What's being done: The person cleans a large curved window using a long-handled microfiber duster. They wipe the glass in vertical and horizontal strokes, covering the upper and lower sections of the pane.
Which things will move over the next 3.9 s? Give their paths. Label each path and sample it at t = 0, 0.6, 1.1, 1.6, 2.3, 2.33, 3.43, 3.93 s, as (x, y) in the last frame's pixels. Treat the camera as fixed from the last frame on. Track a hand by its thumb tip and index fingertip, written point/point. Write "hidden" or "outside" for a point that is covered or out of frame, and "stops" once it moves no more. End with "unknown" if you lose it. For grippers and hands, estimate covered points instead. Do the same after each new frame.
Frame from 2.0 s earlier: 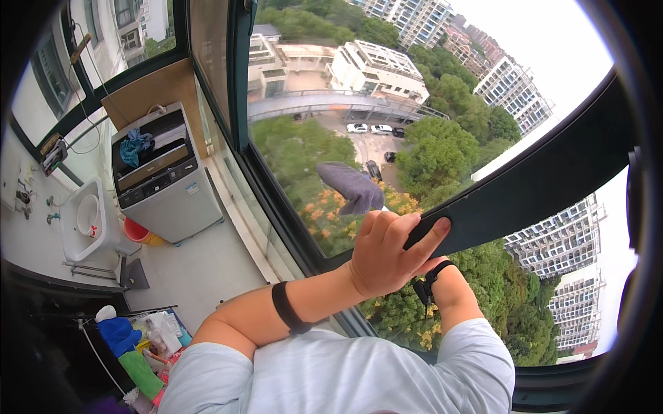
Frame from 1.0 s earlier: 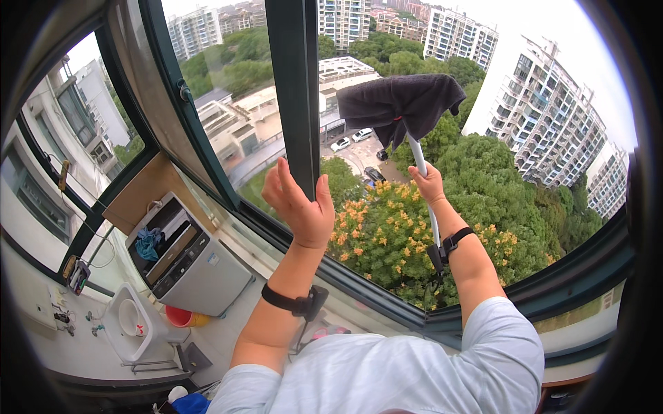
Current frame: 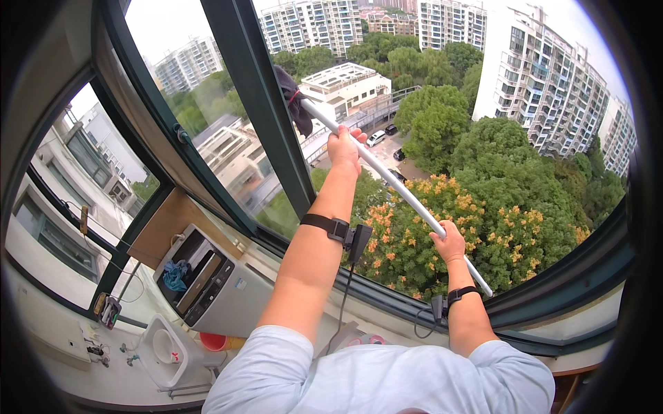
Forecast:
long-handled duster with dark gray cloth: (305, 103) (255, 72) (218, 85) (160, 40) (152, 25) (152, 23) (154, 24) (174, 28)
left hand: (339, 126)/(346, 130) (329, 173)/(277, 153) (346, 167)/(297, 147) (410, 194)/(363, 163) (419, 191)/(371, 158) stops
right hand: (432, 233)/(440, 227) (410, 189)/(417, 193) (417, 127)/(427, 139) (326, 26)/(351, 42) outside/(317, 5) outside/(323, 7) (294, 6)/(316, 14) (398, 25)/(411, 35)

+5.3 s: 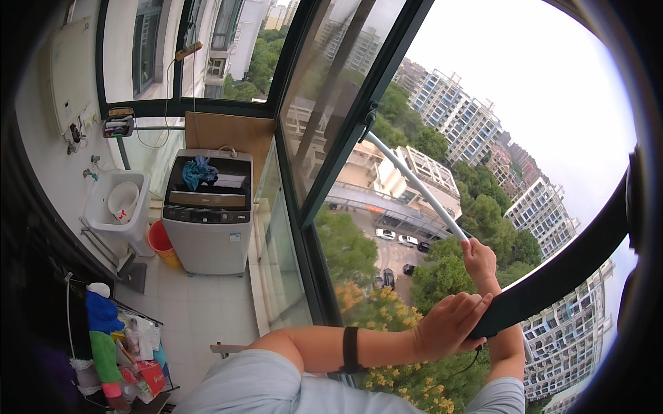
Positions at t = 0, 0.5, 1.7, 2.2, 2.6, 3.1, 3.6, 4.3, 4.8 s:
long-handled duster with dark gray cloth: (373, 139) (360, 152) (344, 181) (343, 183) (336, 196) (341, 196) (347, 162) (417, 89) (440, 123)
left hand: (483, 336)/(489, 292) (484, 337)/(488, 292) (487, 339)/(495, 293) (489, 337)/(497, 294) (485, 340)/(493, 294) (483, 339)/(489, 293) (479, 337)/(485, 292) (472, 329)/(480, 289) (471, 332)/(476, 290)
right hand: (464, 241)/(471, 252) (427, 234)/(433, 243) (417, 278)/(422, 286) (411, 280)/(416, 286) (427, 300)/(431, 306) (441, 324)/(443, 327) (425, 279)/(430, 285) (411, 278)/(413, 285) (405, 301)/(405, 305)

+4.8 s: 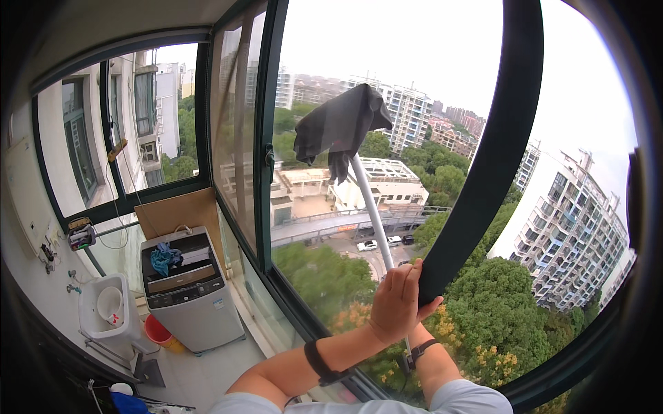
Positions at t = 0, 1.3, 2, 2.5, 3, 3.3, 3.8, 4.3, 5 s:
long-handled duster with dark gray cloth: (345, 129) (462, 218) (281, 284) (264, 245) (256, 224) (253, 216) (343, 248) (456, 232) (532, 7)
sliding window pane with dark green frame: (373, 166) (373, 166) (373, 166) (373, 166) (373, 166) (363, 188) (416, 154) (491, 132) (489, 162)
left hand: (439, 296)/(419, 258) (410, 279)/(383, 242) (233, 114)/(236, 141) unknown
right hand: (387, 297)/(389, 299) (435, 336)/(435, 346) (348, 368)/(352, 345) (374, 355)/(378, 344) (375, 307)/(402, 277) (370, 265)/(387, 258) (429, 321)/(452, 307) (445, 359)/(444, 356) (443, 352)/(441, 350)

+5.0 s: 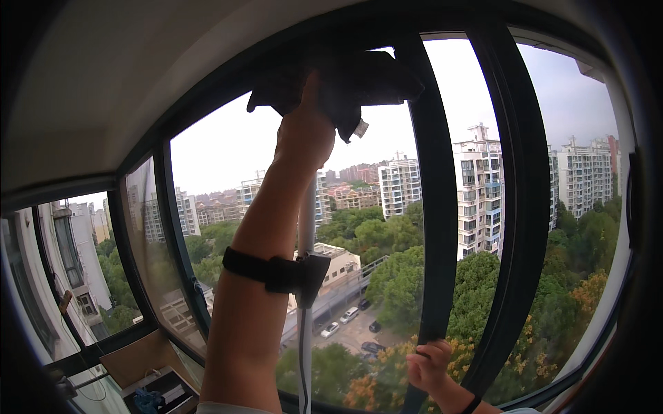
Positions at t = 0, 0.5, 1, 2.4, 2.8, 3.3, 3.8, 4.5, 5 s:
long-handled duster with dark gray cloth: (331, 88) (318, 284) (254, 105) (224, 140) (223, 161) (215, 133) (209, 228) (219, 135) (201, 259)
sliding window pane with dark green frame: (321, 233) (302, 227) (312, 229) (323, 242) (322, 253) (309, 235) (301, 237) (313, 230) (333, 334)
left hand: (321, 115)/(307, 80) (308, 317)/(303, 282) (236, 119)/(235, 100) (217, 140)/(214, 119) (216, 136)/(208, 118) (203, 147)/(198, 129) (203, 248)/(193, 231) (204, 151)/(202, 132) (201, 215)/(189, 194)
right hand: (414, 361)/(409, 361) (419, 363)/(416, 362) (425, 363)/(424, 363) (455, 360)/(451, 365) (484, 356)/(479, 358) (459, 356)/(459, 361) (447, 353)/(452, 354) (448, 351)/(449, 352) (487, 350)/(483, 351)

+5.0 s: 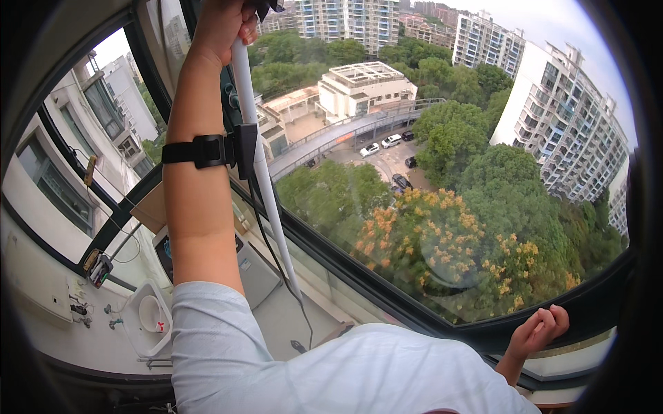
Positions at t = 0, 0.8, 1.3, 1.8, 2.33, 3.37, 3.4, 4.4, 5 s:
long-handled duster with dark gray cloth: (242, 57) (341, 128) (403, 179) (364, 270) (531, 237) (319, 47) (318, 57) (311, 223) (347, 57)
left hand: outside (315, 165)/(315, 125) (378, 213)/(391, 191) (353, 289)/(366, 274) (481, 257)/(525, 259) (306, 84)/(295, 43) (305, 96)/(293, 56) (312, 241)/(300, 221) (316, 98)/(312, 47)
right hand: (543, 313)/(542, 312) (548, 303)/(545, 304) (553, 311)/(548, 313) (550, 318)/(544, 320) (562, 331)/(556, 332) (562, 309)/(557, 310) (562, 308)/(557, 309) (546, 303)/(543, 307) (545, 318)/(539, 321)

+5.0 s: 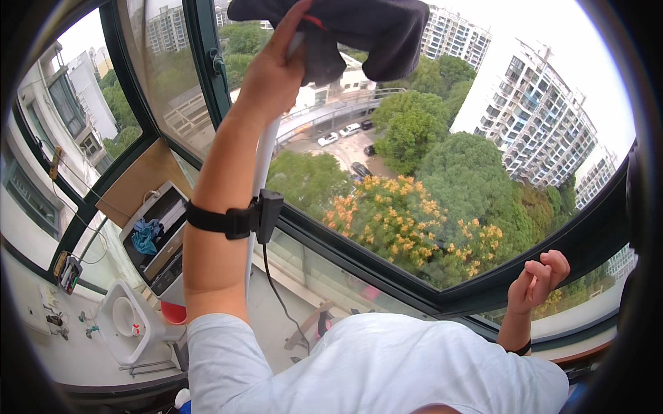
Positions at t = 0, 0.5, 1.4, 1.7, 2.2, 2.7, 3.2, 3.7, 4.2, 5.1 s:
long-handled duster with dark gray cloth: (337, 23) (349, 205) (457, 205) (389, 245) (499, 128) (429, 265) (369, 255) (313, 227) (291, 155) hidden
left hand: (304, 59)/(305, 13) (333, 228)/(341, 204) (426, 236)/(457, 227) (369, 266)/(394, 259) unknown
right hand: (533, 264)/(529, 265) (528, 274)/(525, 273) (531, 307)/(530, 306) (528, 309)/(529, 308) (533, 319)/(533, 318) (528, 315)/(527, 313) (522, 309)/(521, 307) (511, 285)/(507, 286) (499, 269)/(498, 267) (473, 262)/(474, 255)

